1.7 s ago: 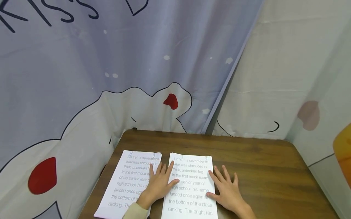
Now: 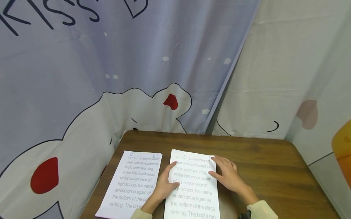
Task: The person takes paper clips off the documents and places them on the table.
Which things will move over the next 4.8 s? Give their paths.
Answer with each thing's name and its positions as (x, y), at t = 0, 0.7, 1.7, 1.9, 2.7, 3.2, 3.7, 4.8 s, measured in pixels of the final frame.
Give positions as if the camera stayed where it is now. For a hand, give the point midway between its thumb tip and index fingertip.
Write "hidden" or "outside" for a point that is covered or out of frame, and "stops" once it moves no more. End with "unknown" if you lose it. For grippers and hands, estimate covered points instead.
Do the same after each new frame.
green paper clip: (210, 158) (214, 155) (216, 158) (216, 158) (217, 159) (217, 159) (221, 158) (226, 170)
left hand: (176, 171) (177, 171) (177, 175) (177, 176) (179, 177) (178, 178) (178, 179) (175, 177)
right hand: (207, 164) (209, 153) (212, 158) (212, 158) (212, 158) (213, 158) (217, 156) (222, 169)

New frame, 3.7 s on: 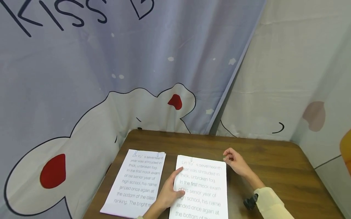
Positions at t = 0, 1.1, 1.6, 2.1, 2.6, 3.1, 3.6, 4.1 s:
stack of printed white pages: (200, 189) (197, 188) (197, 188) (197, 188) (200, 190) (204, 191) (205, 190) (209, 191)
green paper clip: (224, 159) (229, 170) (229, 171) (230, 171) (230, 171) hidden hidden hidden
green paper clip: (191, 159) (191, 159) (191, 159) (191, 159) (191, 159) (191, 159) (191, 159) (196, 166)
left hand: (181, 178) (178, 176) (179, 176) (179, 176) (181, 178) (184, 180) (186, 181) (189, 181)
right hand: (221, 156) (226, 170) (226, 171) (226, 164) (223, 156) (215, 152) (204, 153) (198, 158)

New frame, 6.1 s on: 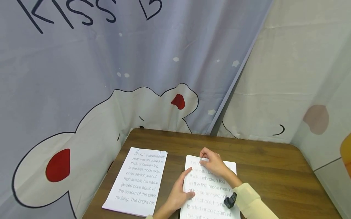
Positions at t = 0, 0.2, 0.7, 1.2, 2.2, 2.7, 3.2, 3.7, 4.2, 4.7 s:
stack of printed white pages: (211, 190) (211, 190) (211, 190) (211, 190) (211, 191) (210, 190) (208, 190) (206, 189) (201, 188) (199, 187)
green paper clip: (201, 159) (201, 159) (202, 159) (203, 159) (203, 157) (207, 154) (213, 154) (217, 154) (224, 155) (231, 160)
left hand: (191, 179) (191, 179) (191, 179) (191, 179) (191, 180) (190, 180) (189, 178) (186, 177) (183, 174) (181, 174)
right hand: (198, 158) (198, 159) (198, 158) (199, 158) (200, 156) (204, 153) (209, 153) (213, 154) (219, 154) (226, 159)

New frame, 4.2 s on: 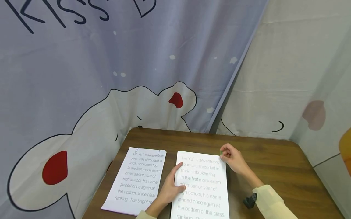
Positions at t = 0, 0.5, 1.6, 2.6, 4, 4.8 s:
stack of printed white pages: (200, 187) (198, 187) (198, 187) (198, 187) (193, 185) (190, 186)
green paper clip: (222, 155) (229, 160) (233, 167) stops
left hand: (182, 174) (180, 174) (180, 174) (180, 174) (177, 169) (175, 171)
right hand: (218, 153) (225, 158) (230, 166) (229, 169) stops

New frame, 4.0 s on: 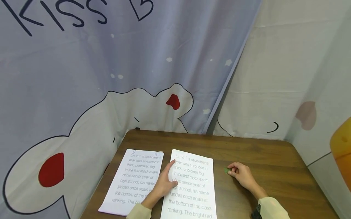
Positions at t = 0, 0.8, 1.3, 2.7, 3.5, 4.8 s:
left hand: (174, 170) (172, 172) (171, 172) (146, 165) (127, 167) (123, 163)

